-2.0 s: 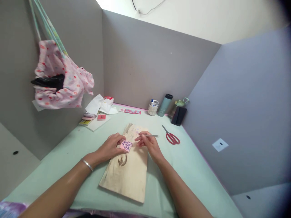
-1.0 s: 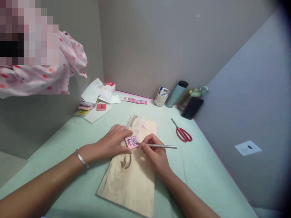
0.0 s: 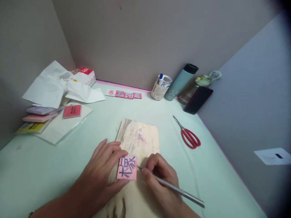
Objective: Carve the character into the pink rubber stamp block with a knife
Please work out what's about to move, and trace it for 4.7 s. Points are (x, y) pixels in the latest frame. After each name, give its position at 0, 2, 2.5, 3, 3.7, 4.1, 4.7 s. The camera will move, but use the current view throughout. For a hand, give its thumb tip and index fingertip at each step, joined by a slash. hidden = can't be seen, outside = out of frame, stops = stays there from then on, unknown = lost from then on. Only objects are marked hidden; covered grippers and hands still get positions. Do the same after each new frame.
pink rubber stamp block with purple character: (127, 168) (127, 168) (127, 167) (127, 168) (127, 174) stops
left hand: (124, 173)/(128, 157) (127, 176)/(125, 156) (125, 172)/(127, 156) (125, 171)/(127, 157) (133, 197)/(130, 160) (127, 190)/(132, 160) (129, 190)/(132, 160)

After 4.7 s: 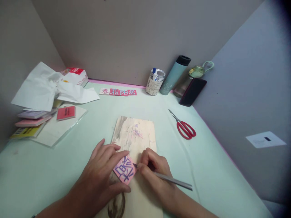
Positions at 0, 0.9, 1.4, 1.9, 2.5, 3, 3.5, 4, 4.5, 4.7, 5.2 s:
pink rubber stamp block with purple character: (125, 170) (125, 172) (129, 172) (130, 172) (131, 173) (130, 173) (130, 172) (129, 172) (130, 171) stops
silver craft knife: (164, 177) (164, 177) (164, 181) (167, 175) (167, 171) (166, 168) (163, 163) (162, 162) stops
left hand: (128, 183)/(129, 155) (127, 183)/(127, 158) (127, 177)/(122, 171) (126, 179)/(124, 166) (126, 185)/(120, 169) (127, 186)/(121, 166) (127, 186)/(123, 164) (128, 184)/(123, 163) (128, 183)/(123, 162) stops
right hand: (141, 165)/(148, 172) (140, 164)/(148, 172) (139, 165)/(146, 172) (139, 160)/(150, 169) (141, 159)/(151, 168) (143, 158)/(151, 166) (144, 155)/(151, 163) (145, 154)/(151, 162) (146, 153)/(152, 162) (147, 152)/(152, 162) (149, 153)/(152, 162)

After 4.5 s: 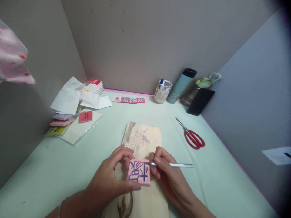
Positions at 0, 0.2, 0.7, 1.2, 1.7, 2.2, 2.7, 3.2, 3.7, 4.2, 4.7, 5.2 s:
pink rubber stamp block with purple character: (139, 172) (139, 172) (139, 172) (136, 167) (136, 168) (137, 166) (133, 171) (133, 172) (135, 169) (132, 177) stops
silver craft knife: (168, 165) (168, 164) (168, 164) (181, 174) (172, 174) (169, 177) (166, 185) (164, 189) (161, 190) (167, 190) (168, 182) (167, 184)
left hand: (137, 182)/(132, 163) (137, 183)/(133, 163) (139, 183)/(133, 164) (136, 175)/(132, 157) (137, 177)/(133, 158) (130, 165)/(131, 163) (134, 166)/(131, 164) (130, 164)/(131, 165) (129, 164)/(133, 172) (128, 166)/(130, 176) (127, 166)/(126, 173) (127, 166)/(127, 172)
right hand: (154, 155)/(159, 166) (155, 154)/(159, 165) (157, 155)/(159, 165) (160, 152)/(155, 155) (148, 160)/(150, 153) (142, 166)/(149, 157) (139, 172)/(144, 164) (141, 173)/(144, 168) (141, 173)/(140, 173) (136, 176)/(143, 167) (139, 177)/(145, 164) (138, 174)/(144, 164)

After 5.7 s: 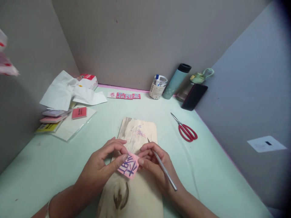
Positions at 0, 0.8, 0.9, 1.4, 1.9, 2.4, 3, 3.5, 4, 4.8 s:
pink rubber stamp block with purple character: (129, 166) (129, 170) (129, 170) (129, 168) (126, 171) (127, 165) stops
silver craft knife: (162, 165) (160, 169) (160, 169) (159, 168) (175, 165) (163, 168) (163, 174) (163, 175) (161, 166) (162, 158)
left hand: (123, 154)/(124, 157) (125, 158)/(132, 161) (124, 158)/(131, 162) (125, 159)/(128, 156) (127, 162)/(131, 155) (127, 170)/(132, 153) (126, 170)/(134, 153) (125, 171)/(134, 153) (126, 170)/(134, 153) (122, 169)/(134, 153)
right hand: (137, 162)/(141, 152) (132, 165)/(140, 156) (132, 165)/(140, 156) (133, 164)/(139, 156) (159, 148)/(145, 148) (140, 163)/(143, 164) (139, 166)/(145, 170) (140, 166)/(146, 171) (139, 163)/(144, 165) (144, 158)/(145, 163)

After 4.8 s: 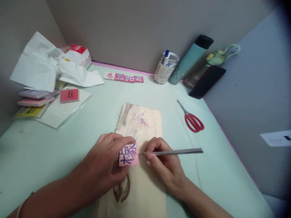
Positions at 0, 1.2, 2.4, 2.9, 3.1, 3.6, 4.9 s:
silver craft knife: (170, 153) (170, 152) (169, 160) (170, 155) (171, 155) (169, 154) (173, 152)
left hand: (122, 161)/(136, 144) (126, 158)/(135, 143) (128, 159)/(135, 144) (128, 158)/(135, 144) (128, 158)/(135, 144) (128, 159)/(136, 144) (129, 161)/(135, 143)
right hand: (148, 151)/(150, 157) (149, 151)/(152, 158) (146, 156)/(150, 164) (148, 153)/(152, 160) (147, 153)/(152, 159) (145, 153)/(150, 159) (149, 149)/(150, 154)

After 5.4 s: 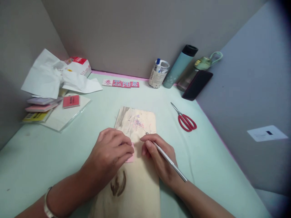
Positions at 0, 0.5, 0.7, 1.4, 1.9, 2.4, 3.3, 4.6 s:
pink rubber stamp block with purple character: (128, 156) (128, 156) (128, 155) (125, 155) (125, 154) (125, 153) (128, 148) (131, 148)
silver craft knife: (166, 157) (154, 157) (150, 157) (145, 159) (148, 157) (148, 157) (148, 158) (149, 172)
left hand: (128, 148)/(133, 155) (126, 151)/(131, 156) (126, 151)/(130, 156) (123, 147)/(125, 153) (120, 138)/(120, 134) (121, 139)/(119, 130) (120, 141)/(118, 129) (129, 154)/(131, 142)
right hand: (146, 140)/(141, 143) (141, 150)/(138, 144) (135, 158)/(134, 146) (130, 160)/(132, 149) (132, 160)/(134, 149) (132, 160)/(134, 149) (133, 157)/(135, 145) (136, 158)/(134, 163)

